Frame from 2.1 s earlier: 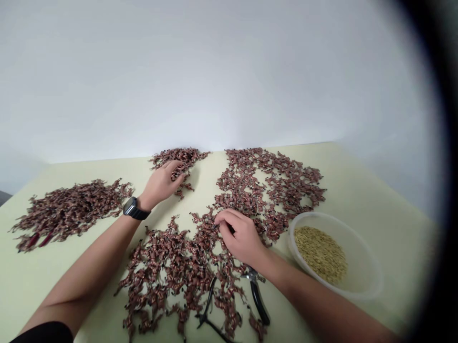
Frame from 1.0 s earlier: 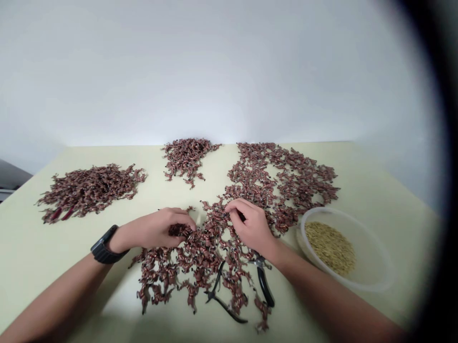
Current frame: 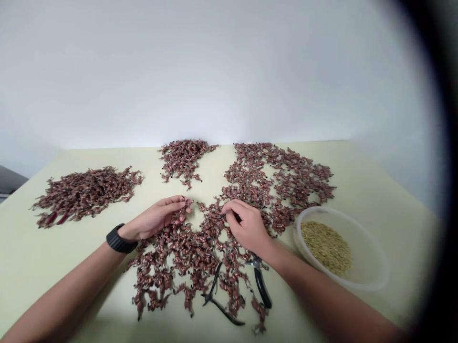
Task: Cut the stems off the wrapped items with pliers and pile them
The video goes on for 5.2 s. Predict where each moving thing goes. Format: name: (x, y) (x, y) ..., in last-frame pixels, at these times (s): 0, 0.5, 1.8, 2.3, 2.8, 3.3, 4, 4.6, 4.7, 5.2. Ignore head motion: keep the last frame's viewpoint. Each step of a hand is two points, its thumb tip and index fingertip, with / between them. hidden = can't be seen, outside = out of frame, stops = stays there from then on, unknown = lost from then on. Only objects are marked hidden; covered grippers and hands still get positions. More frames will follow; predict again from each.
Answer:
small brown wrapped item: (185, 206) (177, 187) (181, 185) (181, 185) (181, 185) hidden hidden hidden hidden hidden
small brown wrapped item: hidden hidden hidden (177, 214) (174, 206) (174, 188) hidden hidden hidden hidden
small brown wrapped item: hidden hidden hidden (156, 195) hidden hidden (166, 198) (181, 202) (186, 199) (206, 199)
left hand: (185, 203)/(193, 205) (175, 189)/(179, 184) (178, 201)/(186, 191) (177, 223)/(185, 216) (179, 210)/(178, 207) (177, 189)/(181, 179) (172, 207)/(173, 201) (182, 204)/(186, 202) (185, 205)/(195, 201) (194, 204)/(204, 193)

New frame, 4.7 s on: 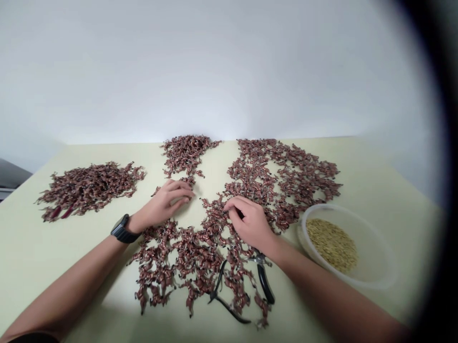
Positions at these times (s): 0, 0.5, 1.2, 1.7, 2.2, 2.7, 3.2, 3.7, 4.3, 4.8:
small brown wrapped item: (189, 194) (208, 194) hidden hidden hidden hidden hidden hidden hidden hidden
small brown wrapped item: hidden hidden hidden (233, 168) (228, 164) (198, 162) (199, 164) (200, 164) (200, 162) (197, 161)
left hand: (188, 200)/(197, 196) (197, 200)/(207, 189) (222, 177)/(227, 167) (236, 176)/(244, 167) (227, 164)/(228, 166) (201, 158)/(201, 161) (200, 162)/(203, 159) (200, 163)/(202, 160) (200, 161)/(201, 159) (198, 159)/(199, 158)

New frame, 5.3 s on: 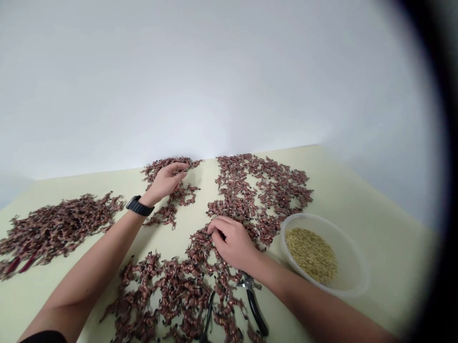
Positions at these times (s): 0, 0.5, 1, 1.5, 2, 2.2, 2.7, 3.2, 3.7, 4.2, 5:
handful of brown wrapped items: hidden hidden (234, 171) (219, 171) (199, 191) (187, 193) (174, 191) (168, 185) (167, 184) stops
left hand: (188, 175)/(189, 168) (242, 177)/(235, 155) (239, 179)/(236, 170) (222, 166)/(220, 164) (202, 187)/(199, 187) (191, 184)/(189, 183) (179, 181)/(179, 180) (169, 176)/(168, 174) (168, 177)/(166, 175) (167, 177)/(165, 175) (171, 179)/(170, 177)
right hand: (217, 230)/(210, 235) (216, 231)/(209, 235) (215, 230)/(209, 235) (216, 230)/(209, 235) (221, 226)/(213, 225) (220, 225)/(213, 226) (220, 225)/(214, 227) stops

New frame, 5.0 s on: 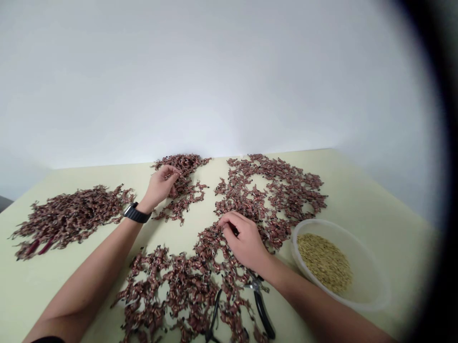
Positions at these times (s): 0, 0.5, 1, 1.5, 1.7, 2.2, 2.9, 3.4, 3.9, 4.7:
small cluster of brown wrapped items: (220, 188) (220, 188) (216, 188) (208, 185) (199, 185) hidden hidden hidden hidden hidden
small brown wrapped item: hidden hidden hidden hidden hidden hidden (224, 197) (218, 191) (204, 188) hidden
left hand: (181, 175)/(179, 173) (212, 193)/(218, 177) (216, 195)/(221, 192) (207, 190)/(213, 189) (199, 189)/(203, 188) (218, 200)/(223, 190) (226, 199)/(223, 198) (221, 196)/(214, 198) (212, 186)/(207, 191) (215, 218)/(222, 202)

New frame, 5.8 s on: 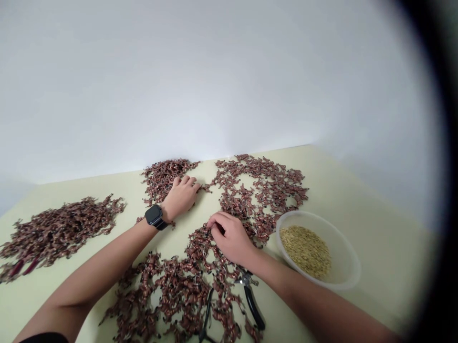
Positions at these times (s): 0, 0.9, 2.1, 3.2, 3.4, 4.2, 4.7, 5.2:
left hand: (199, 193)/(204, 187) (207, 184)/(204, 184) (207, 181)/(203, 177) (215, 166)/(217, 165) (205, 166)/(206, 168) (208, 168)/(215, 169) (210, 171)/(222, 168) (221, 171)/(229, 166)

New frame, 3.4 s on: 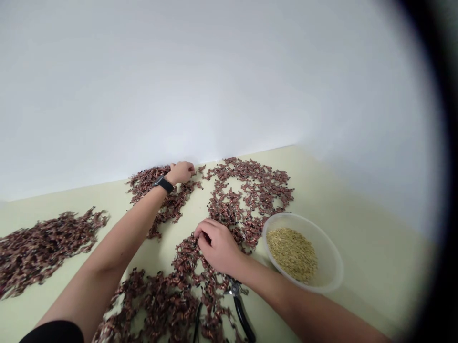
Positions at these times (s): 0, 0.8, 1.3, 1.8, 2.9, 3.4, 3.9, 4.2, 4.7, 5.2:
left hand: (193, 172)/(194, 173) (196, 174)/(204, 174) (198, 177)/(210, 173) (209, 176)/(217, 171) (194, 166)/(192, 173) (209, 177)/(211, 175) (191, 172)/(193, 173) (194, 179)/(203, 170) (204, 174)/(203, 176) (214, 178)/(217, 177)

